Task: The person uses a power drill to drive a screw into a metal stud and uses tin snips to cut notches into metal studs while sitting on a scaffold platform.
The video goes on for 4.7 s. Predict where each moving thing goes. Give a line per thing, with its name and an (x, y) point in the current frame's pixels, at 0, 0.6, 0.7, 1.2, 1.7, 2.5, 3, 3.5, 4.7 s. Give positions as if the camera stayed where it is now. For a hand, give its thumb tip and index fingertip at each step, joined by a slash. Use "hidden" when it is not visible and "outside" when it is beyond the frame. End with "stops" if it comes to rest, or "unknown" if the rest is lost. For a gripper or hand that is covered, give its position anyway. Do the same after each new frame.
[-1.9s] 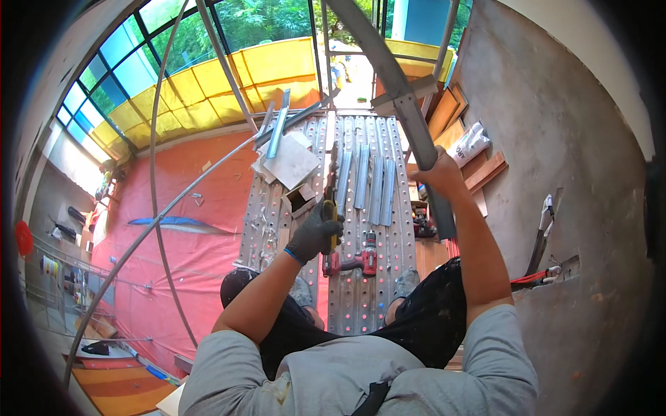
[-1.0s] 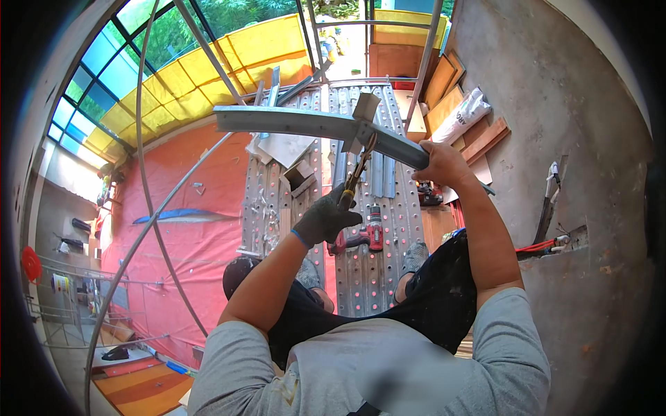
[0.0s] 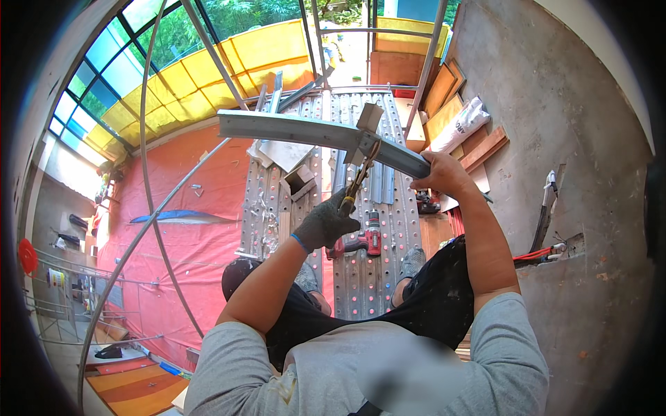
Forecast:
long notched metal stud with bent tabs: (363, 141) (361, 142) (360, 142) (361, 144) (360, 152) (348, 142) (357, 140) stops
left hand: (357, 222)/(352, 192) (356, 219)/(348, 200) (354, 220)/(348, 197) (354, 221)/(350, 199) (360, 225)/(356, 212) (349, 215)/(339, 203) (350, 212)/(344, 205) (348, 215)/(340, 199) (349, 215)/(343, 208)
right hand: (417, 186)/(419, 166) (414, 182)/(417, 161) (412, 183)/(415, 162) (414, 182)/(417, 163) (414, 185)/(418, 167) (398, 178)/(408, 162) (403, 177)/(414, 163) (399, 172)/(409, 161) (408, 161)/(412, 158)

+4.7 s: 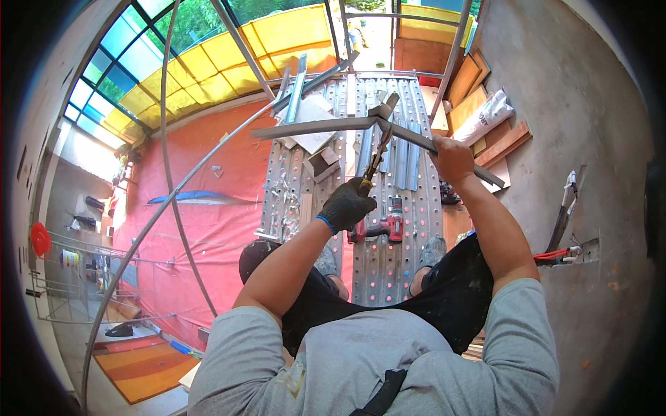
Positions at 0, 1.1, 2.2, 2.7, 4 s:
long notched metal stud with bent tabs: (378, 122) (393, 122) (386, 133) (382, 135) (393, 138)
yellow-handled tin snips: (368, 177) (382, 177) (376, 191) (375, 190) (379, 193)
left hand: (371, 199)/(365, 191) (387, 205)/(384, 193) (368, 233)/(384, 213) (376, 220)/(386, 209) (390, 213)/(388, 210)

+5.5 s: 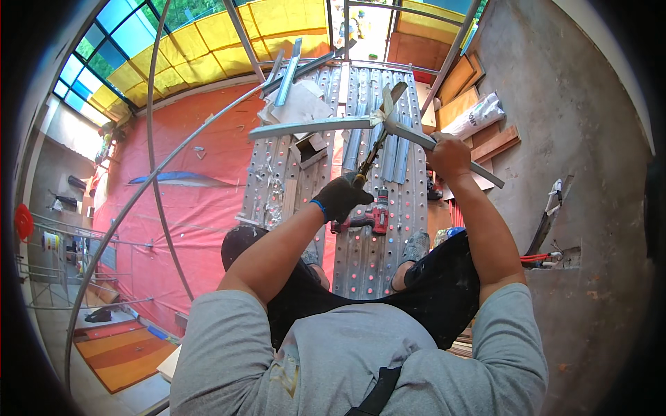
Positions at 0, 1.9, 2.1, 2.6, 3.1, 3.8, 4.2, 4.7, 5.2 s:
long notched metal stud with bent tabs: (384, 123) (335, 100) (335, 103) (333, 101) (329, 112) (333, 114) (327, 119) (320, 119) (325, 122)
yellow-handled tin snips: (362, 173) (305, 167) (303, 169) (301, 167) (297, 173) (300, 183) (292, 185) (289, 188) (288, 191)
left hand: (366, 198)/(358, 192) (304, 207)/(299, 204) (306, 209)/(301, 202) (297, 195)/(292, 194) (281, 214)/(306, 203) (295, 235)/(296, 206) (287, 215)/(276, 206) stops
right hand: (424, 137)/(432, 140) (376, 131)/(393, 136) (372, 134)/(390, 141) (365, 133)/(383, 140) (363, 144)/(380, 153) (361, 151)/(374, 155) (359, 156)/(372, 161) (353, 158)/(369, 165) (356, 158)/(370, 166)

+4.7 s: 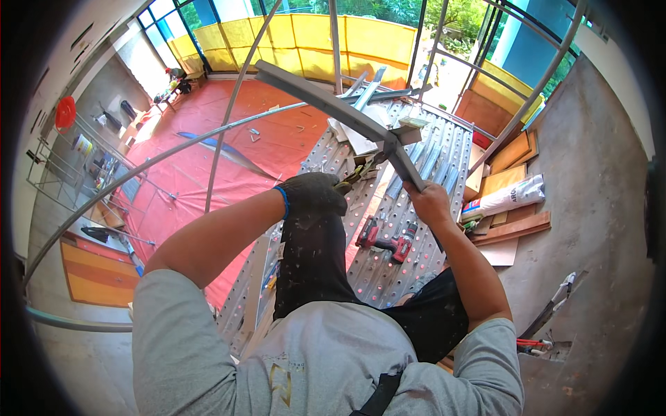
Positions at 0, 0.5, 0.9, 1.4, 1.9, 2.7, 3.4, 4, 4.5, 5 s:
long notched metal stud with bent tabs: (389, 140) (392, 145) (393, 147) (400, 139) (427, 128) (410, 143) (403, 161) (439, 150) (427, 177) (430, 180)
yellow-handled tin snips: (348, 182) (346, 184) (347, 183) (347, 178) (353, 182) (359, 193) (354, 196) (350, 181) (326, 207) (325, 212)
left hand: (338, 207)/(330, 198) (338, 204)/(330, 194) (338, 196)/(329, 192) (334, 207)/(325, 199) (338, 210)/(333, 195) (338, 227)/(347, 223) (343, 220)/(335, 216) (343, 203)/(335, 195) (335, 217)/(318, 206) (382, 158)/(391, 132)
right hand: (405, 181)/(414, 192) (406, 182)/(414, 194) (406, 183)/(415, 192) (414, 182)/(421, 194) (424, 186)/(434, 184) (440, 190)/(454, 181) (439, 206)/(452, 193) (459, 200)/(475, 182) (456, 212)/(465, 198) (457, 216)/(466, 201)

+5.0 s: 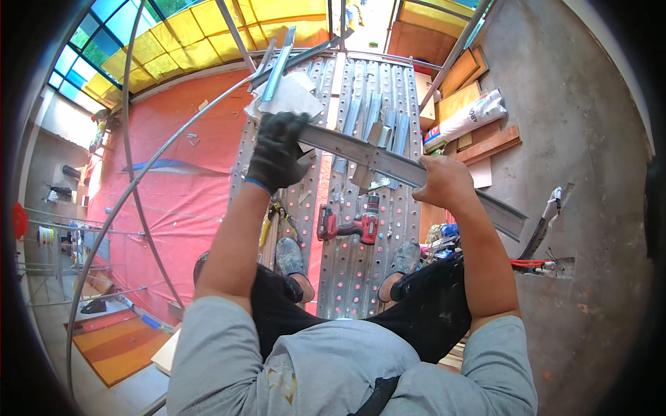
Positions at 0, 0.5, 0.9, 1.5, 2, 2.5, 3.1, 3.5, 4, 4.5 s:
long notched metal stud with bent tabs: (370, 157) (344, 178) (353, 169) (352, 140) (355, 128) (368, 135) (365, 135) (367, 128) (390, 116) (403, 134)
yellow-handled tin snips: (276, 219) (276, 219) (276, 219) (276, 219) (276, 219) (276, 219) (254, 214) (220, 212) (338, 204) (368, 219)
left hand: (303, 149)/(300, 115) (287, 169)/(289, 155) (298, 175)/(303, 152) (305, 154)/(289, 134) (249, 183)/(234, 174) (294, 224)/(258, 217) (268, 216)/(250, 214) (215, 210)/(219, 202) (328, 267)/(341, 227) (349, 263)/(363, 241)
right hand: (418, 190)/(424, 167) (409, 211)/(410, 177) (402, 207)/(405, 175) (396, 178)/(409, 148) (395, 167)/(406, 140) (401, 172)/(413, 150) (403, 172)/(414, 148) (400, 164)/(413, 144) (438, 148)/(447, 123) (446, 165)/(455, 140)

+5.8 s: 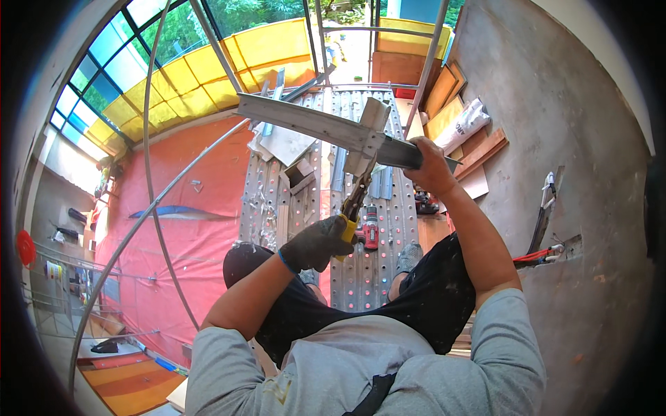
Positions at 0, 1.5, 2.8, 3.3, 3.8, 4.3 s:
long notched metal stud with bent tabs: (369, 144) (361, 150) (365, 147) (365, 141) (357, 150) (354, 155)
yellow-handled tin snips: (354, 204) (349, 211) (346, 209) (344, 209) stops
left hand: (347, 248)/(350, 236) (348, 256)/(346, 243) (346, 248)/(346, 237) (332, 250)/(343, 235) (338, 248)/(346, 236) (341, 246)/(346, 232)
right hand: (407, 164)/(411, 140) (404, 168)/(402, 142) (407, 170)/(407, 147) (404, 167)/(407, 144) (402, 170)/(401, 144) (397, 177)/(397, 152)

